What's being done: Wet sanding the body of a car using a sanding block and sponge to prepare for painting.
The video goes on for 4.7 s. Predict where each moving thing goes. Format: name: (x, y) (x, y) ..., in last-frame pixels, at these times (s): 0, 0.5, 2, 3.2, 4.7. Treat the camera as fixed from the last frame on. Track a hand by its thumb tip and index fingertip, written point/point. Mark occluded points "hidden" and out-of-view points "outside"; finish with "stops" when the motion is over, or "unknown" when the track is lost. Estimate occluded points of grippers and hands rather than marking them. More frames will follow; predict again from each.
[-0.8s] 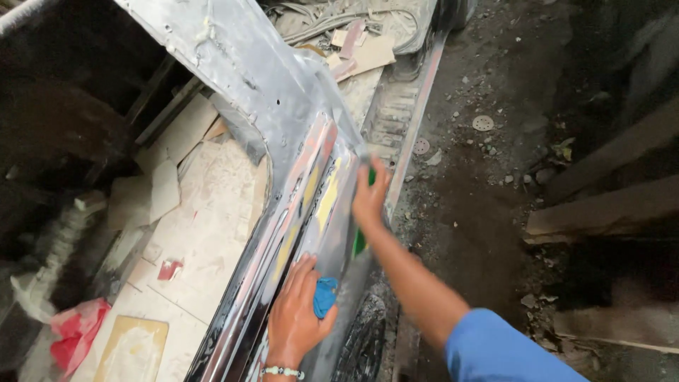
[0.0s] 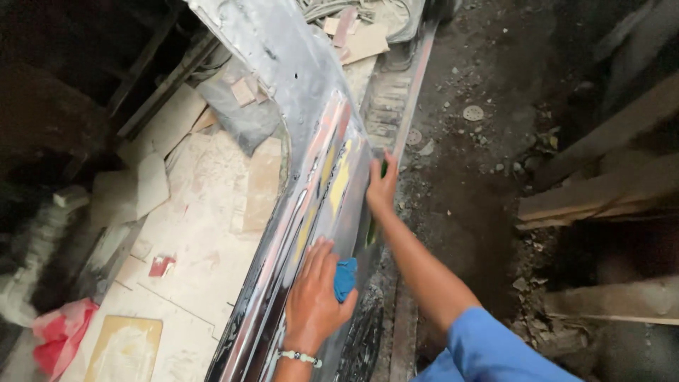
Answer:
long green and gray sanding block: (375, 204) (376, 200) (364, 272) (420, 208) (459, 285)
blue sponge: (345, 278) (348, 277) (353, 278) (383, 214) (355, 332)
left hand: (351, 289)/(336, 255) (355, 286)/(339, 254) (362, 283)/(347, 253) (366, 210)/(369, 176) (374, 327)/(343, 292)
right hand: (370, 167)/(379, 155) (378, 164)/(387, 154) (361, 236)/(371, 221) (420, 163)/(417, 162) (433, 241)/(427, 236)

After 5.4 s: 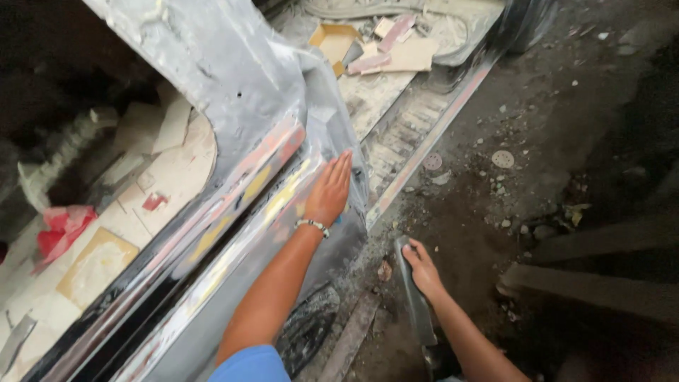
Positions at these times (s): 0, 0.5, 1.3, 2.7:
long green and gray sanding block: (414, 292) (407, 313) (431, 302) outside
left hand: (344, 181)/(347, 155) (292, 285)/(301, 255) (359, 182)/(361, 155) outside
right hand: (406, 249)/(407, 244) (394, 264)/(393, 258) (423, 255)/(422, 249) (340, 349)/(343, 366)

